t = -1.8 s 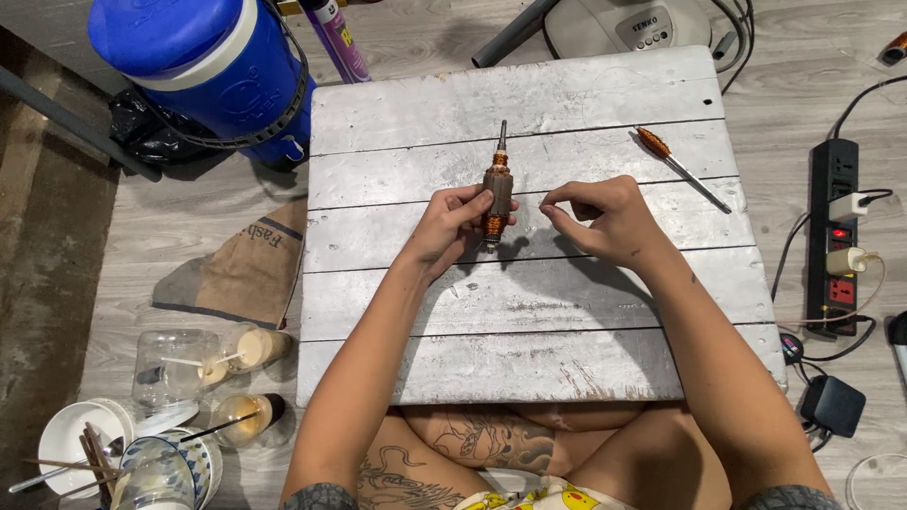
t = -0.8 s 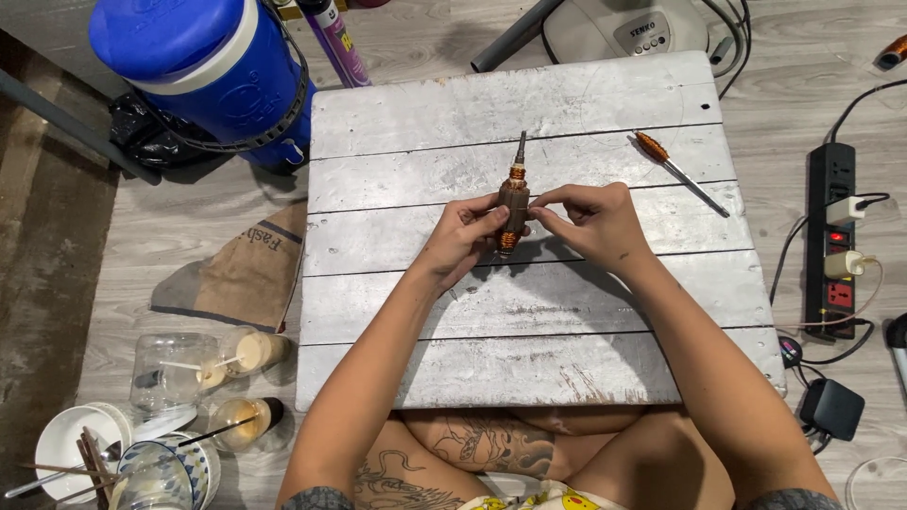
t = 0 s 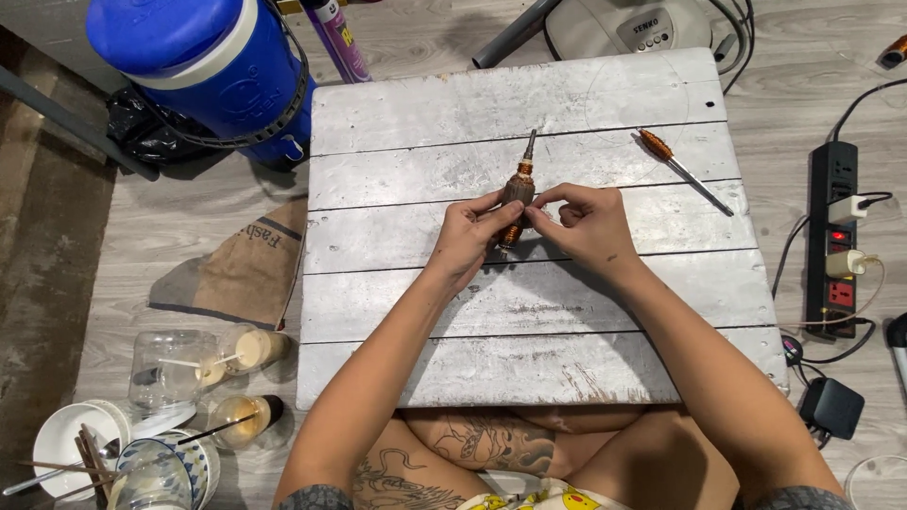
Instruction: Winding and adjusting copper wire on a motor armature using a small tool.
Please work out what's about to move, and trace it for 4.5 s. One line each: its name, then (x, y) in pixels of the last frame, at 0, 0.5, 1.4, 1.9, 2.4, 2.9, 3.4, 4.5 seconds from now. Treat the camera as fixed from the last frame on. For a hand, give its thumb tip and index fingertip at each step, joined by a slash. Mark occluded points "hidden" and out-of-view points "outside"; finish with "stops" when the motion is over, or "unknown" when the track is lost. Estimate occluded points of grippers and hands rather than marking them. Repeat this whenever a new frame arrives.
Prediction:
copper-wound motor armature: (517, 195) (519, 196) (521, 193) (518, 193) (546, 263) (553, 267) (522, 199) (540, 243)
left hand: (521, 204)/(519, 187) (504, 201)/(512, 185) (508, 198)/(519, 189) (505, 208)/(514, 187) (532, 272)/(542, 246) (539, 276)/(537, 249) (516, 207)/(518, 194) (523, 246)/(544, 233)
right hand: (532, 214)/(535, 210) (534, 211)/(538, 210) (535, 213)/(534, 211) (541, 225)/(539, 222) (559, 212)/(558, 209) (554, 209)/(558, 208) (540, 224)/(537, 221) (546, 223)/(547, 220)

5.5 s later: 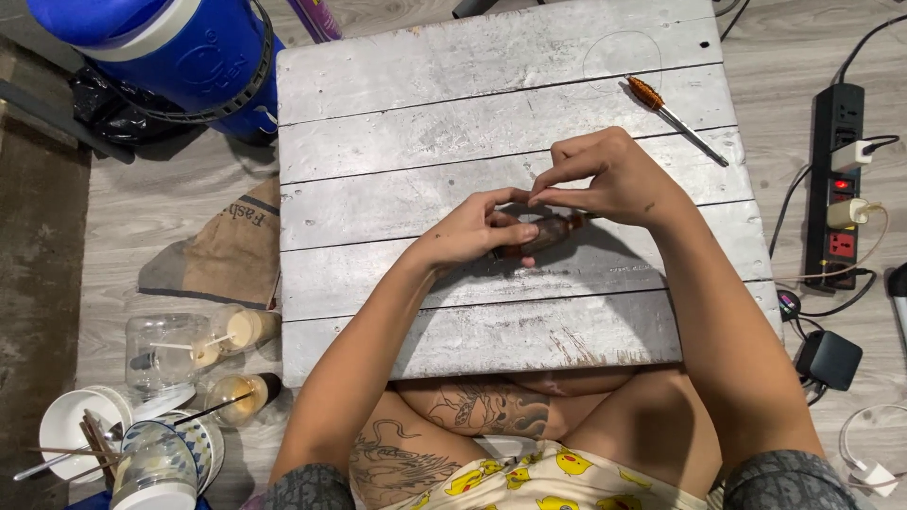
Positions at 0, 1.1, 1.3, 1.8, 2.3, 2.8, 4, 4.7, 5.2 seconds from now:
copper-wound motor armature: (541, 232) (499, 176) (506, 185) (480, 159) (469, 157) (470, 158) (446, 150) (517, 209) (504, 213)
left hand: (532, 234)/(540, 203) (497, 186)/(514, 154) (504, 204)/(514, 158) (489, 173)/(473, 144) (483, 161)/(462, 144) (481, 159)/(463, 146) (445, 152)/(442, 154) (524, 235)/(516, 192) (514, 239)/(503, 189)
right hand: (537, 195)/(531, 191) (548, 172)/(543, 170) (547, 162)/(540, 158) (513, 203)/(503, 205) (506, 215)/(500, 212) (500, 224)/(502, 225) (515, 231)/(519, 226) (558, 165)/(551, 167) (524, 214)/(524, 215)

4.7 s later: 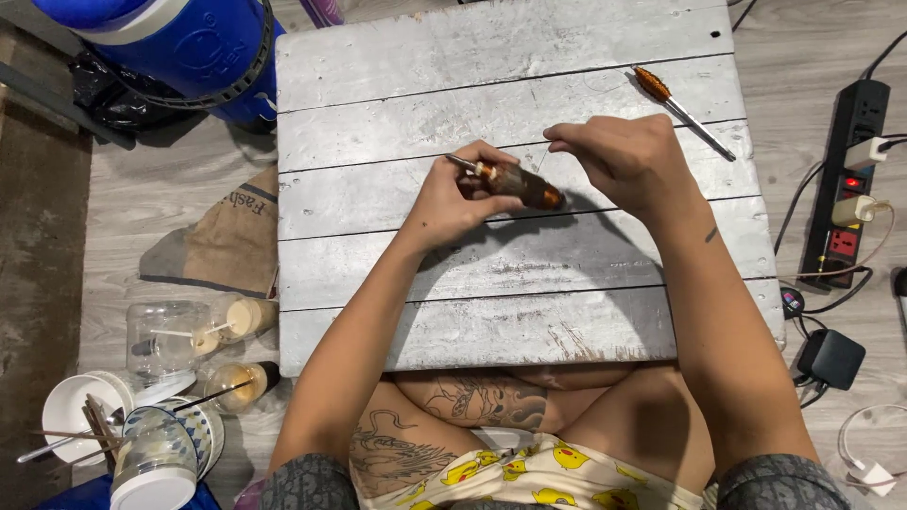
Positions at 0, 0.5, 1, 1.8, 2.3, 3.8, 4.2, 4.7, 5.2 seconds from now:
copper-wound motor armature: (513, 181) (499, 185) (478, 144) (493, 167) (491, 159) (508, 168) (517, 190) (496, 147) (493, 145)
metal rod with copper wire coil: (682, 112) (682, 112) (682, 112) (671, 131) (671, 152) (655, 138) stops
left hand: (519, 208)/(512, 164) (509, 212)/(498, 160) (490, 158)/(471, 127) (505, 192)/(493, 146) (502, 181)/(484, 143) (519, 182)/(501, 161) (522, 206)/(518, 167) (492, 154)/(492, 148) (485, 150)/(501, 151)
right hand: (555, 135)/(548, 137) (521, 187)/(520, 188) (500, 209)/(498, 215) (519, 188)/(521, 183) (526, 168)/(518, 174) (542, 159)/(532, 160) (547, 149)/(535, 160) (531, 172)/(533, 149) (538, 158)/(535, 139)

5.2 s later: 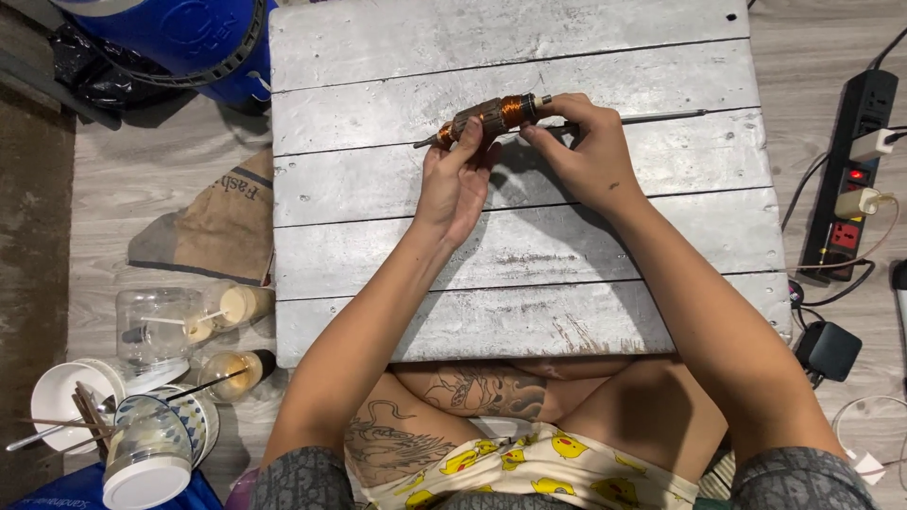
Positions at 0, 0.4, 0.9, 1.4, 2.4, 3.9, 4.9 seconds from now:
copper-wound motor armature: (480, 120) (480, 120) (483, 122) (495, 136) (506, 161) (504, 167) (520, 192)
left hand: (472, 126)/(489, 127) (469, 125)/(488, 130) (470, 126)/(488, 129) (481, 134)/(499, 134) (512, 179)/(509, 150) (515, 187)/(498, 158) (524, 221)/(525, 172)
right hand: (528, 134)/(526, 114) (524, 138)/(524, 132) (518, 156)/(519, 146) (521, 157)/(523, 136) (531, 153)/(532, 153) (542, 130)/(539, 122) (546, 136)/(539, 127)

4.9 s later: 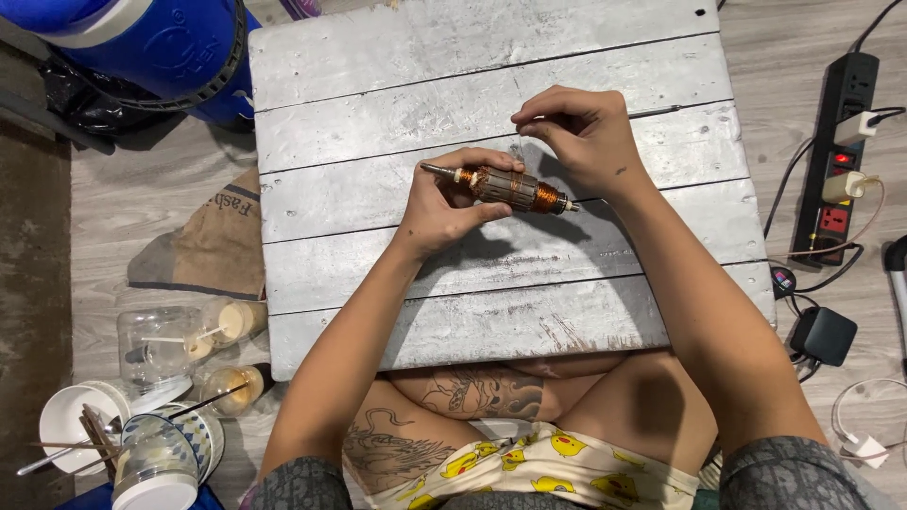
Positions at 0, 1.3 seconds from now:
copper-wound motor armature: (503, 188) (458, 134)
left hand: (509, 217)/(507, 169) (470, 154)/(451, 115)
right hand: (528, 131)/(519, 122) (487, 178)/(479, 165)

